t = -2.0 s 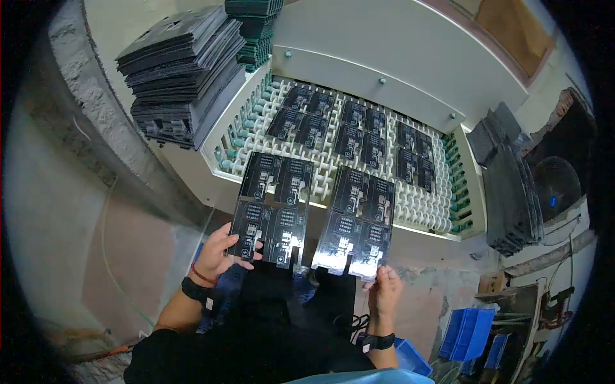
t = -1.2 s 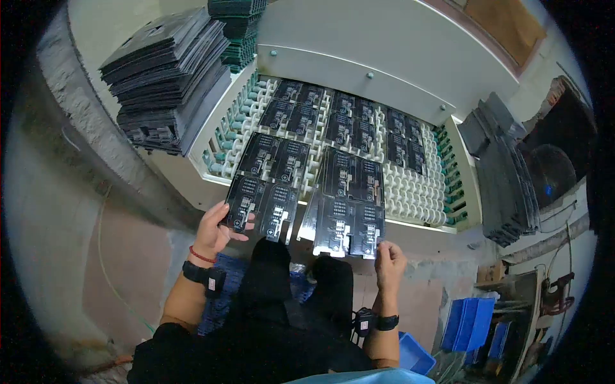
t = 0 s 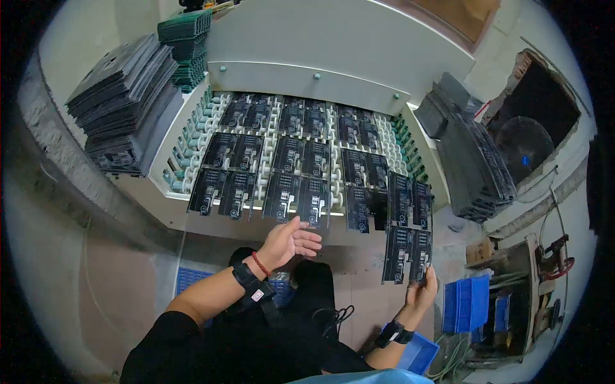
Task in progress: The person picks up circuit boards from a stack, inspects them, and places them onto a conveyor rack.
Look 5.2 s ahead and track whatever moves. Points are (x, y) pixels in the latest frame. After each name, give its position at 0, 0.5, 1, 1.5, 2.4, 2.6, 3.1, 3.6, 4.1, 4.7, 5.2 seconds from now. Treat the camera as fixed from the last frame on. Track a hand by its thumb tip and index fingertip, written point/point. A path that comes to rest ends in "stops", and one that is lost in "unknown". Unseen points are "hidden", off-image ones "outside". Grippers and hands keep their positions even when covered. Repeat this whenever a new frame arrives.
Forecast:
black circuit board: (408, 228) (371, 212) (318, 200) (299, 215) (283, 209) (275, 211) (238, 212) (212, 217) (215, 200) (232, 175) (232, 175)
black circuit board: hidden hidden hidden hidden hidden hidden hidden hidden (279, 204) (303, 183) (303, 183)
black circuit board: hidden hidden hidden (498, 160) (505, 170) (504, 173) (483, 191) (275, 224) (278, 205) (309, 205) (374, 199)
left hand: (294, 216)/(310, 227) (314, 239)/(333, 242) (270, 238)/(284, 231) (247, 247)/(262, 239) (238, 246)/(253, 240) (235, 252)/(250, 243) (214, 249)/(229, 241) (192, 247)/(206, 241) (185, 220)/(207, 223) (196, 235)/(226, 239) (285, 231)/(303, 236)
right hand: (432, 269)/(428, 262) (403, 261)/(398, 253) (475, 239)/(469, 236) (516, 191)/(516, 189) (526, 213)/(524, 219) (523, 215)/(522, 218) (499, 253)/(495, 245) (339, 262)/(333, 263) (331, 246)/(327, 248) (361, 240)/(356, 241) (409, 230)/(403, 230)

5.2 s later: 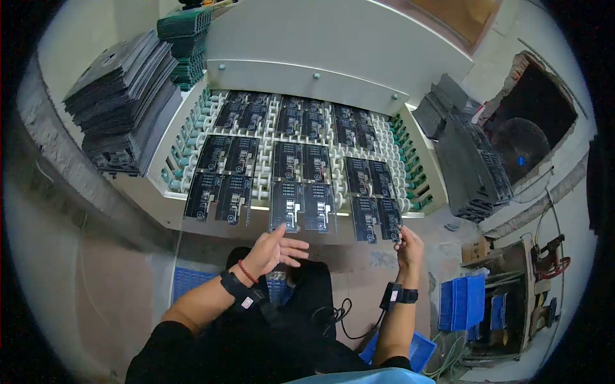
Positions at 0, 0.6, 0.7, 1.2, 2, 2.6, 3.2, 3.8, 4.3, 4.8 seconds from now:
black circuit board: (373, 197) (351, 138) stops
black circuit board: hidden hidden hidden hidden hidden hidden hidden hidden (182, 225) (192, 203)
black circuit board: hidden hidden hidden (484, 165) (494, 183) (378, 208) (234, 237) (238, 225) (303, 217) (329, 215)
left hand: (283, 228)/(300, 233) (279, 222)/(298, 230) (281, 228)/(298, 238) (270, 238)/(285, 249) (263, 241)/(279, 250) (260, 248)/(290, 253) (205, 267)/(226, 264) (210, 256)/(223, 253) (195, 230)/(208, 233) (176, 212)/(202, 215)
right hand: (405, 228)/(400, 228) (499, 240)/(495, 240) (521, 216)/(521, 214) (512, 193)/(513, 194) (518, 223)/(512, 224) (406, 264)/(405, 262) (274, 268)/(266, 269) (286, 261)/(285, 263) (343, 252)/(338, 255) (367, 245)/(363, 245)

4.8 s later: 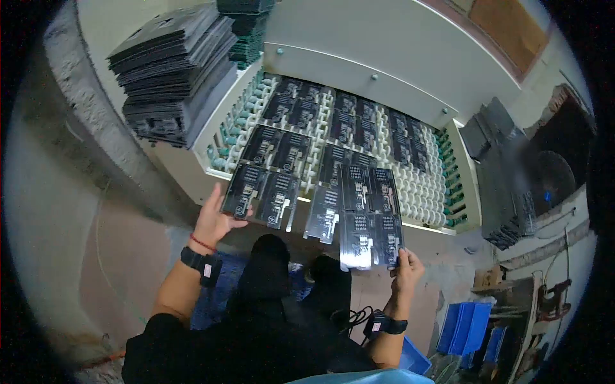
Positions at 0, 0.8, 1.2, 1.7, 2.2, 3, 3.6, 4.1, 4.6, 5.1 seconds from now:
black circuit board: (268, 173) (300, 122) stops
black circuit board: hidden (414, 194) (414, 194) (414, 194) (415, 182) (412, 139) stops
black circuit board: hidden hidden hidden hidden hidden hidden hidden hidden (269, 205) (267, 180)
black circuit board: (371, 214) (435, 221) (435, 226) (347, 208) (318, 215) (329, 229) (312, 232) (298, 222) (352, 228) (345, 202)
left hand: (219, 184)/(245, 191) (254, 221)/(274, 236) (305, 244)/(319, 250) (290, 230)/(310, 221) (264, 240)/(285, 231) (280, 250)/(296, 241) (271, 252)/(285, 242) (251, 251)/(271, 248) (224, 235)/(238, 230) (221, 201)/(235, 200)
right hand: (402, 250)/(397, 249) (448, 253)/(445, 253) (439, 271)/(435, 265) (365, 250)/(357, 241) (397, 219)/(408, 208) (343, 279)/(340, 280) (334, 277)/(331, 277) (323, 266)/(319, 266) (382, 267)/(377, 269) (372, 239)/(367, 240)

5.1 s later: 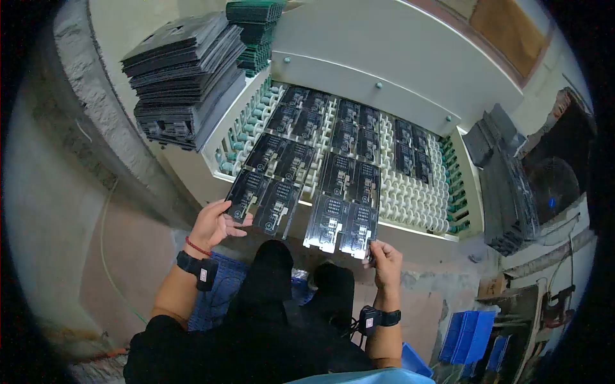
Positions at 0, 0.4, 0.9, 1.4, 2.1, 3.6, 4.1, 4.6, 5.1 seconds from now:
black circuit board: (272, 182) (287, 172) (275, 120) stops
black circuit board: (346, 203) (412, 226) (413, 144) stops
bundle of black circuit boards: hidden hidden hidden (521, 200) (521, 203) (353, 203) (287, 213) (291, 218) (264, 224)
left hand: (228, 201)/(242, 201) (227, 201)/(244, 203) (215, 207)/(243, 214) (238, 215)/(262, 226) (245, 218)/(266, 229) (276, 225)/(319, 226) (254, 231)/(266, 220) (258, 235)/(266, 220) (225, 242)/(233, 225)
right hand: (374, 243)/(369, 243) (432, 264)/(428, 263) (469, 262)/(464, 264) (542, 236)/(540, 236) (537, 243)/(534, 249) (393, 258)/(386, 253) (318, 256)/(314, 249) (334, 257)/(335, 258) (389, 253)/(387, 254)

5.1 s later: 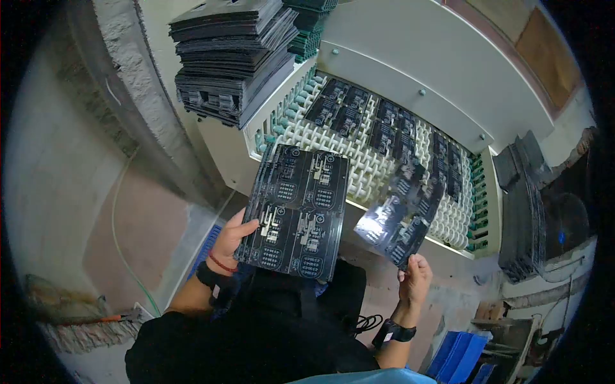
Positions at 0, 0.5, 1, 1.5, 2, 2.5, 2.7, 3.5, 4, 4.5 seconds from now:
bundle of black circuit boards: (296, 209) (290, 215) (320, 205) (311, 202) (321, 208) (326, 203) (316, 203) (284, 210) (305, 209) (331, 216)
black circuit board: (404, 211) (325, 156) (345, 140) (345, 140) (345, 140) (345, 140) (345, 140) (339, 128) (348, 114) (348, 114)
black circuit board: hidden hidden hidden (389, 194) (415, 170) stops
black circuit board: hidden hidden hidden hidden hidden (421, 199) (451, 200) (451, 157) stops
left hand: (257, 221)/(267, 205) (246, 227)/(259, 211) (288, 216)/(299, 203) (281, 212)/(290, 200) (288, 217)/(299, 207) (295, 213)/(305, 200) (287, 215)/(301, 203) (245, 222)/(263, 211) (258, 205)/(285, 209) (290, 223)/(313, 224)
right hand: (413, 257)/(411, 257) (341, 214)/(335, 216) (382, 243)/(378, 245) (406, 227)/(400, 231) (386, 245)/(385, 243) (444, 240)/(439, 238) (466, 229)/(463, 229) (328, 177)/(340, 158) (361, 242)/(360, 237) (353, 268)/(354, 265)

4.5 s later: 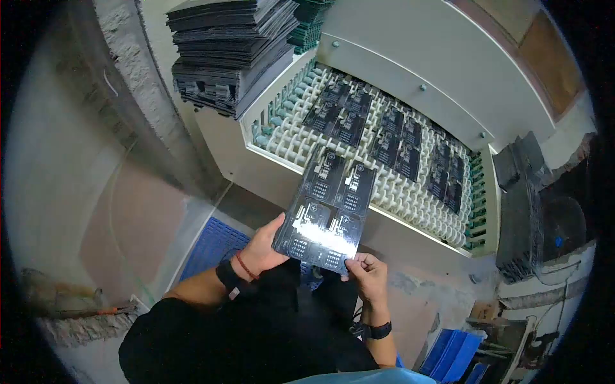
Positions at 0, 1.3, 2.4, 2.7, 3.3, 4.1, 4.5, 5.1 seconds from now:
bundle of black circuit boards: (327, 208) (314, 185) (287, 186) (302, 191) (320, 197) stops
black circuit board: hidden (357, 201) (379, 179) (420, 198) (469, 194) stops
left hand: (285, 214)/(308, 216) (293, 212)/(297, 199) (245, 218)/(251, 199) (256, 222)/(263, 201) (274, 227)/(282, 210) (280, 228)/(286, 213) (280, 221)/(288, 211) (268, 213)/(284, 211)
right hand: (348, 262)/(349, 259) (374, 254)/(375, 250) (393, 220)/(389, 222) (433, 236)/(430, 238) (389, 228)/(403, 215) (357, 250)/(358, 243) (338, 260)/(334, 260) (334, 264)/(331, 260)

